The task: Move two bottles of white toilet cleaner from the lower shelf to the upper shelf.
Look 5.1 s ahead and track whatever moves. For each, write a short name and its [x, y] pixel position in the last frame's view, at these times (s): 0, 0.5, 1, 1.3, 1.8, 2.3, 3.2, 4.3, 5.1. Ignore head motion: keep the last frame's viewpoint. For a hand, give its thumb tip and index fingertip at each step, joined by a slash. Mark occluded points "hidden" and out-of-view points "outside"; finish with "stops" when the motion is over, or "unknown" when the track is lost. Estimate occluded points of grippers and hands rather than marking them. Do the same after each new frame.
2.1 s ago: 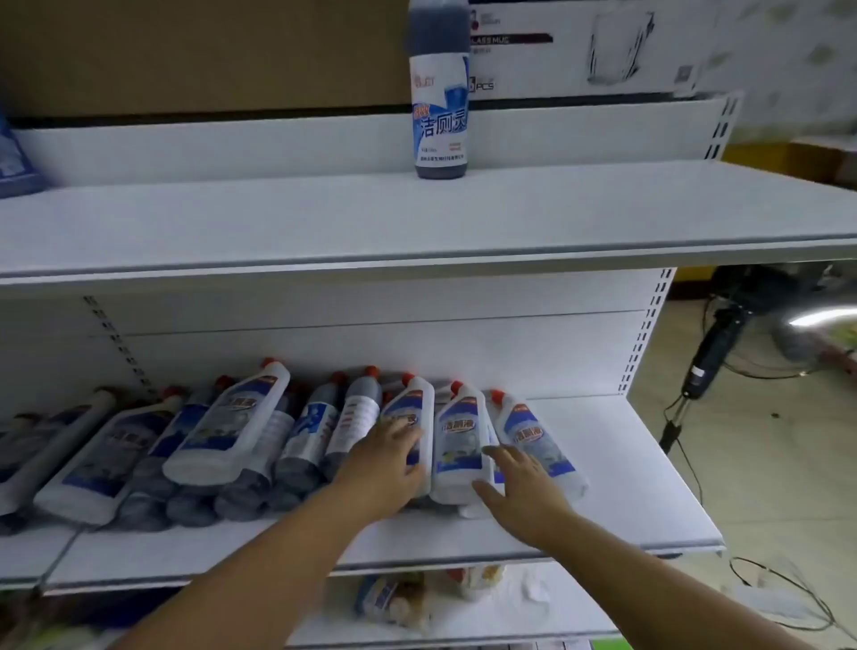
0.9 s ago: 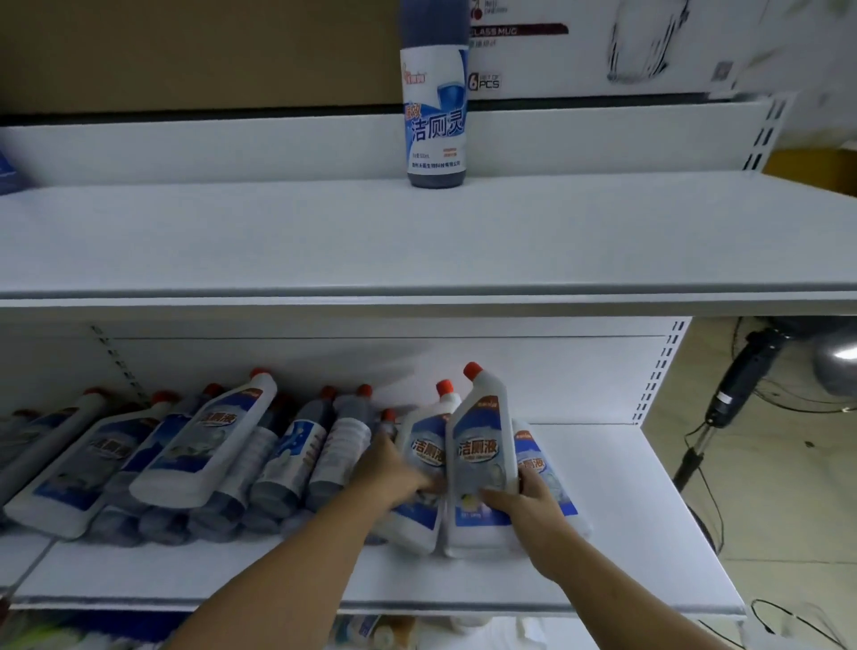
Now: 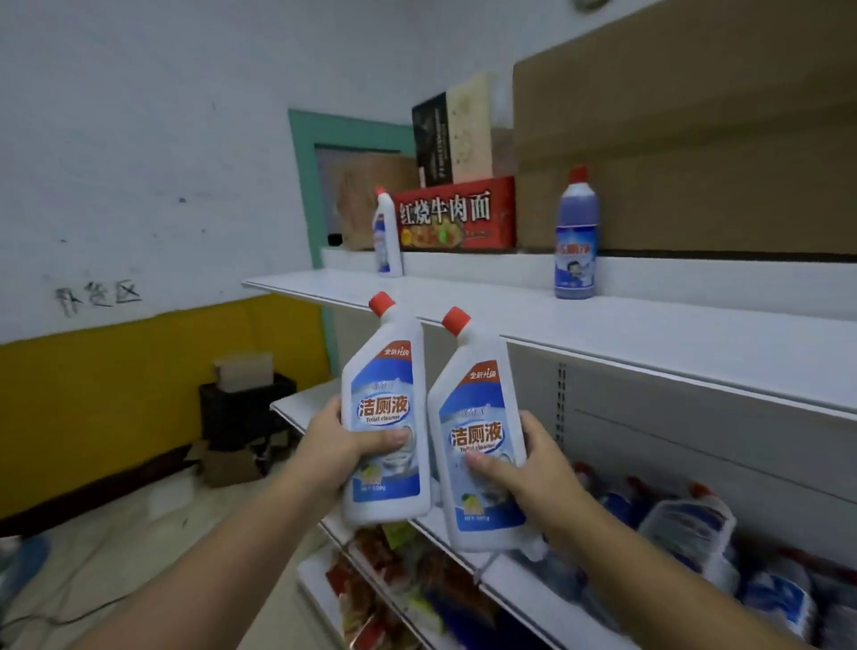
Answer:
white angled-neck toilet cleaner bottle: [386, 422] [288, 273] [316, 214] [339, 219] [366, 237] [364, 234] hidden hidden hidden
white angled-neck toilet cleaner bottle: [478, 442] [366, 288] [367, 190] [388, 220] [400, 236] stops
left hand: [415, 441]/[391, 408] [302, 284]/[297, 266] [318, 228]/[322, 210] [341, 227]/[344, 214] [365, 246]/[366, 232] [358, 241]/[353, 236] [295, 354]/[325, 360] [353, 648]/outside outside
right hand: [462, 457]/[482, 426] [340, 288]/[367, 275] [343, 200]/[364, 184] [370, 227]/[388, 215] [387, 245]/[401, 239] [393, 245]/[416, 247] [311, 385]/[342, 380] outside outside

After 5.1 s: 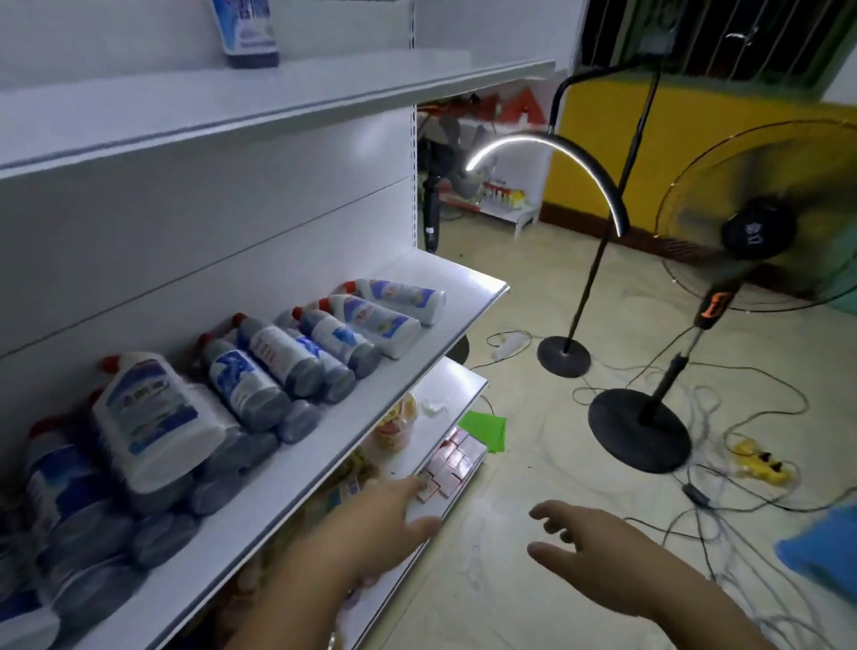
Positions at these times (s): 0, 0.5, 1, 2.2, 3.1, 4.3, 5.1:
white angled-neck toilet cleaner bottle: [375, 323] [375, 323] [375, 323] [410, 314] outside hidden hidden
white angled-neck toilet cleaner bottle: [400, 299] [400, 299] [400, 299] [430, 295] [232, 429] hidden hidden
left hand: [444, 514]/[435, 473] [505, 379]/[485, 366] [467, 326]/[450, 324] [424, 304]/[404, 319] [247, 559]/outside unknown
right hand: [523, 536]/[520, 503] [559, 383]/[548, 372] [513, 329]/[500, 328] [434, 290]/[431, 292] [332, 411]/[211, 407] unknown

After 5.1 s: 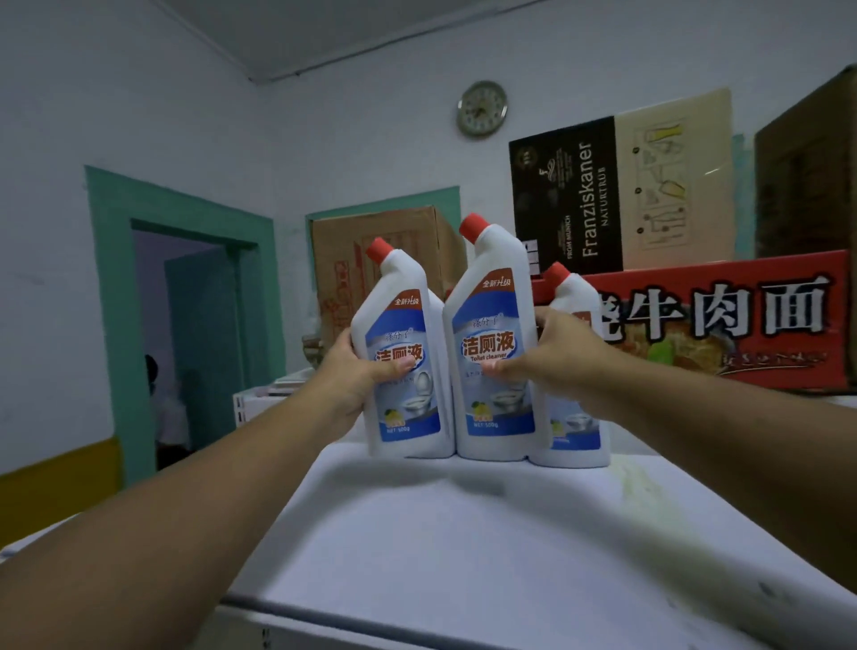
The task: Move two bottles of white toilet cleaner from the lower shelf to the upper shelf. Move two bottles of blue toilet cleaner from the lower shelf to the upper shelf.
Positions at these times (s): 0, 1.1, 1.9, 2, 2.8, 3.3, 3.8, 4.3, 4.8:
white angled-neck toilet cleaner bottle: [399, 359] [408, 383] [390, 369] stops
white angled-neck toilet cleaner bottle: [491, 348] [484, 381] [470, 374] stops
left hand: [427, 359]/[402, 330] [428, 436]/[397, 380] [431, 365]/[435, 335] [520, 503]/[553, 462] unknown
right hand: [474, 362]/[493, 328] [474, 407]/[513, 394] [519, 407]/[559, 376] [586, 444]/[627, 393] unknown

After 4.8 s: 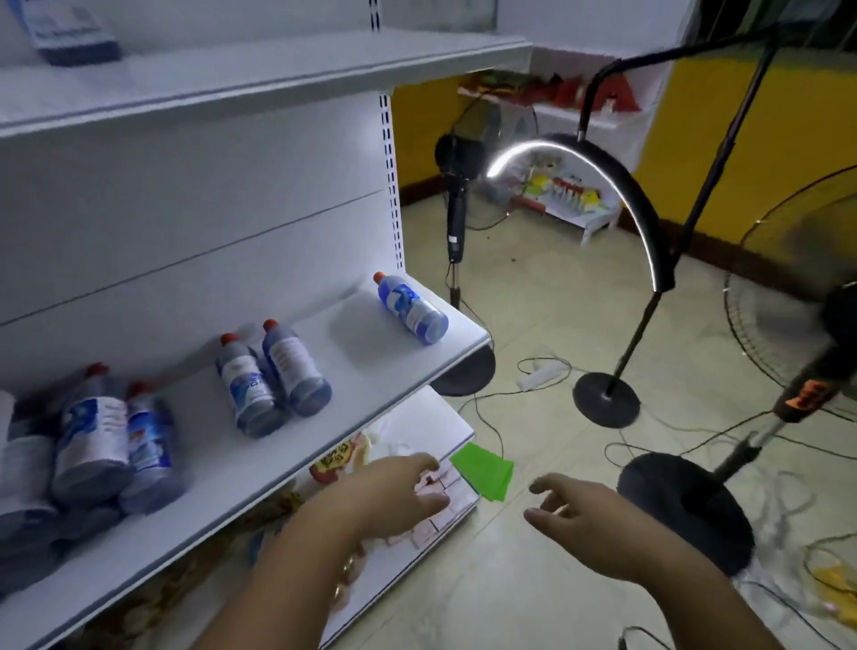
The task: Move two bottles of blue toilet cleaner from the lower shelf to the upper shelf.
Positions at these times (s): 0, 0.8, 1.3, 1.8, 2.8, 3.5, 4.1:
blue cleaner bottle with white label: [295, 367] [295, 367] [316, 348] [327, 322] outside hidden outside
blue cleaner bottle with white label: [411, 308] [411, 308] [406, 303] [385, 299] [160, 291] outside outside
left hand: [451, 487]/[442, 453] [310, 353]/[289, 336] [331, 332]/[284, 327] [349, 302]/[317, 318] unknown
right hand: [520, 503]/[522, 482] [417, 316]/[414, 317] [393, 302]/[414, 300] [384, 306]/[379, 308] [162, 249]/[88, 334] outside outside

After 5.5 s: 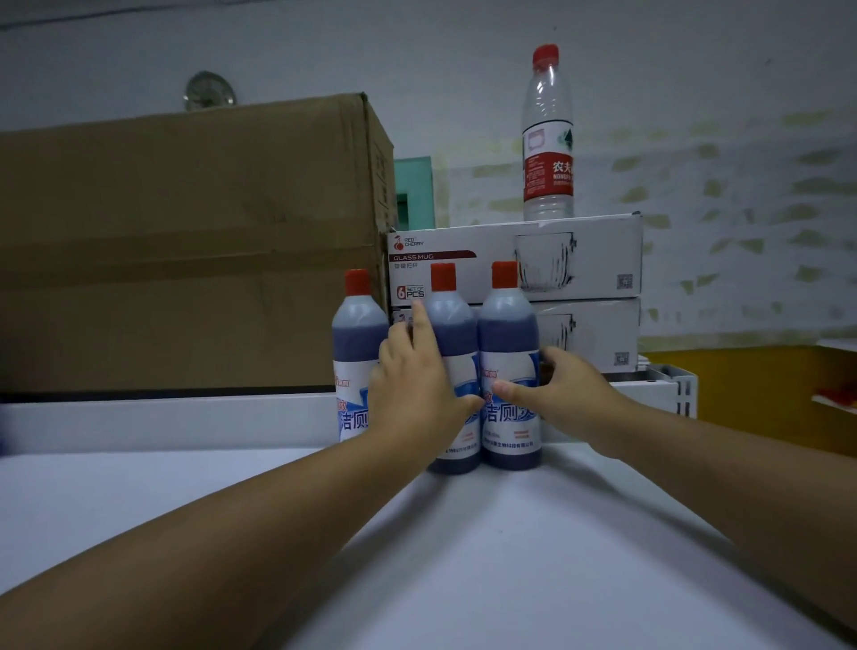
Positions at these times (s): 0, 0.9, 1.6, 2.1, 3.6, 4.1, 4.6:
blue cleaner bottle with white label: [451, 369] [418, 367] [413, 391] stops
blue cleaner bottle with white label: [509, 373] [481, 367] [423, 462] stops
blue cleaner bottle with white label: hidden hidden hidden outside hidden outside [173, 339]
blue cleaner bottle with white label: outside outside outside outside outside outside [345, 292]
left hand: [483, 389]/[417, 291] [449, 379]/[423, 289] outside outside outside unknown
right hand: [491, 384]/[507, 357] [464, 386]/[484, 367] outside outside outside unknown

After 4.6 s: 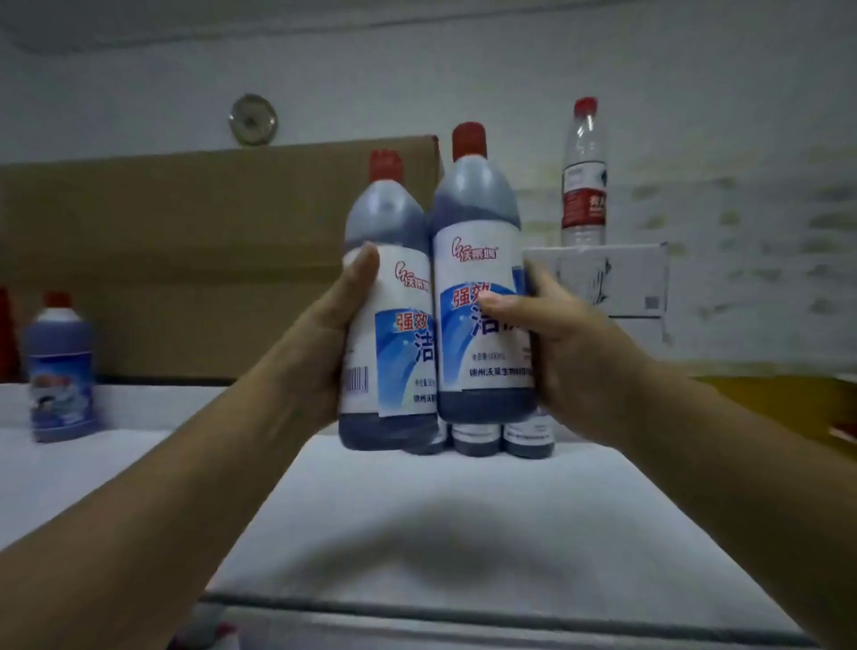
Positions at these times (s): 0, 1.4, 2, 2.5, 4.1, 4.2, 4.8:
blue cleaner bottle with white label: [388, 311] [407, 319] [433, 384] [438, 377] [454, 380] stops
blue cleaner bottle with white label: [479, 288] [547, 296] [497, 384] [498, 376] [470, 399] stops
left hand: [392, 269]/[454, 289] [438, 306]/[431, 280] [428, 372]/[424, 339] [421, 357]/[402, 325] unknown
right hand: [456, 310]/[458, 264] [537, 322]/[536, 294] [464, 410]/[482, 365] [468, 387]/[489, 367] unknown

